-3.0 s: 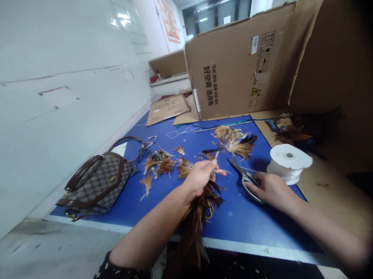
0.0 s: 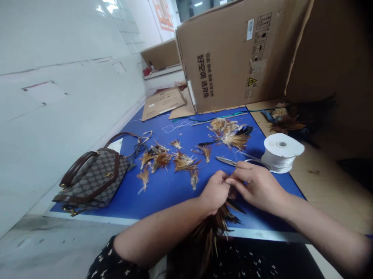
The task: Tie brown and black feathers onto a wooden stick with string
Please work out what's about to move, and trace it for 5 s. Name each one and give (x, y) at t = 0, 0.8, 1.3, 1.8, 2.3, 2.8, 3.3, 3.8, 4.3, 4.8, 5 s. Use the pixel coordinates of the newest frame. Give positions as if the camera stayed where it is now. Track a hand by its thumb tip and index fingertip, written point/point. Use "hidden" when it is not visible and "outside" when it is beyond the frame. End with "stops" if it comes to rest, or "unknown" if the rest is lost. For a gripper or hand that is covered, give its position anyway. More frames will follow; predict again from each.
stick with brown and black feathers: (214, 225) (224, 236) (224, 240) (225, 241) (226, 241) (229, 244) (232, 245) (231, 241) (230, 241) (236, 242) (234, 241)
left hand: (234, 179)/(232, 182) (239, 181)/(239, 190) (237, 181)/(234, 188) (234, 181)/(234, 183) (238, 185)/(237, 189) (243, 186)/(242, 196) (244, 192)/(243, 197) (241, 188)/(237, 190) (241, 187)/(238, 189) (252, 195)/(250, 205) (249, 193)/(246, 202)
right hand: (229, 180)/(233, 189) (238, 183)/(236, 184) (243, 191)/(238, 183) (240, 191)/(238, 189) (241, 186)/(240, 190) (243, 190)/(242, 189) (243, 191)/(241, 190) (246, 197)/(239, 189) (248, 189)/(242, 182) (237, 189)/(231, 188) (234, 180)/(234, 183)

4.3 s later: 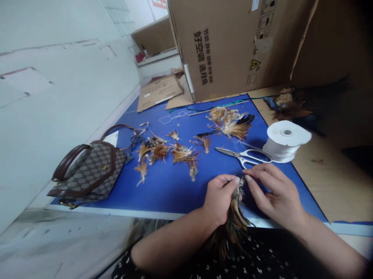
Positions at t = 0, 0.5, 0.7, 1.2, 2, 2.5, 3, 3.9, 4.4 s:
stick with brown and black feathers: (230, 231) (236, 233) (235, 231) (231, 232) (221, 234) (226, 234) (230, 234) (231, 233) (231, 231)
left hand: (242, 178)/(238, 180) (254, 185)/(251, 196) (250, 184)/(247, 193) (251, 188)/(249, 196) (233, 177)/(223, 175) (234, 179)/(232, 184) (241, 184)/(239, 187) (240, 187)/(237, 187) (241, 188)/(238, 192)
right hand: (249, 180)/(243, 173) (238, 180)/(231, 179) (234, 171)/(235, 174) (240, 185)/(239, 188) (245, 202)/(248, 209) (239, 181)/(239, 187) (237, 177)/(237, 182) (245, 194)/(238, 186) (245, 192)/(241, 187)

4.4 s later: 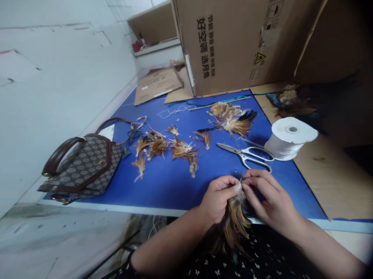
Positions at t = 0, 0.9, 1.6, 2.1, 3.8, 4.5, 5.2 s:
stick with brown and black feathers: (233, 229) (230, 228) (232, 228) (231, 231) (206, 74) (263, 41) (229, 61)
left hand: (244, 185)/(240, 189) (242, 190)/(238, 186) (242, 189)/(236, 182) (250, 193)/(248, 192) (257, 225)/(300, 219) (192, 131)/(198, 129) (245, 140)/(237, 131)
right hand: (247, 189)/(244, 185) (243, 191)/(240, 186) (252, 190)/(250, 187) (255, 194)/(254, 197) (245, 162)/(239, 168) (240, 137)/(238, 141) (232, 143)/(230, 146)

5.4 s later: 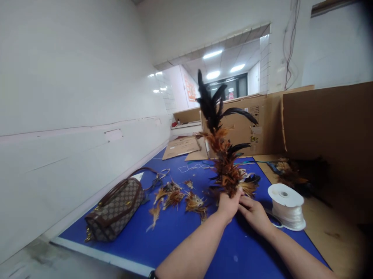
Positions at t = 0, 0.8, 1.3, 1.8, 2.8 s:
stick with brown and black feathers: (221, 145) (211, 151) (208, 152) (211, 151) (222, 149)
left hand: (242, 187)/(243, 192) (219, 165)/(217, 163) (216, 163)/(215, 164) (220, 170)/(220, 165) (235, 182)/(234, 184)

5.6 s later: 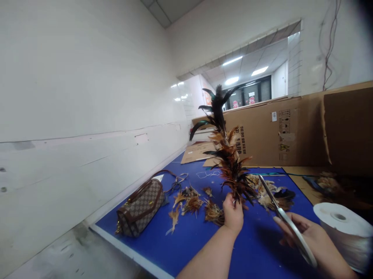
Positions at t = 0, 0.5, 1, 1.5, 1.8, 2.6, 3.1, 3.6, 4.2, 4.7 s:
stick with brown and black feathers: (226, 147) (235, 150) (240, 156) (235, 156) (241, 155) (258, 162) (273, 167) (276, 169) (285, 175) (281, 174)
silver scissors: (283, 215) (286, 218) (292, 218) (288, 218) (290, 218) (299, 220) (305, 221) (306, 220) (311, 221) (310, 218)
left hand: (242, 195)/(240, 199) (248, 201)/(247, 201) (259, 209)/(257, 210) (256, 211)/(256, 213) (257, 213)/(257, 211) (247, 207)/(251, 203) (247, 206)/(249, 202) stops
right hand: (273, 223)/(278, 225) (275, 223)/(277, 228) (280, 221)/(277, 220) (275, 227)/(275, 220) (277, 226)/(279, 221) (285, 224)/(285, 222) (287, 223)/(288, 224) (288, 221)/(293, 228) (294, 219)/(295, 228) (294, 216)/(301, 234)

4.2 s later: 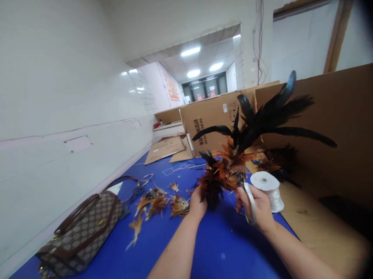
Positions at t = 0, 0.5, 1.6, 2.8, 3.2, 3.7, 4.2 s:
stick with brown and black feathers: (233, 157) (231, 156) (224, 152) (222, 146) (223, 146) (229, 148) (225, 147)
silver scissors: (247, 188) (246, 187) (247, 185) (235, 190) (236, 189) (239, 187) (240, 187)
left hand: (208, 189)/(210, 183) (207, 190)/(209, 183) (208, 191)/(209, 183) (207, 193)/(211, 192) (211, 193)/(215, 191) stops
right hand: (236, 191)/(238, 197) (236, 189)/(241, 200) (239, 186)/(236, 190) (228, 196)/(232, 201) (230, 196)/(233, 201) (233, 193)/(231, 196) (234, 191)/(232, 195)

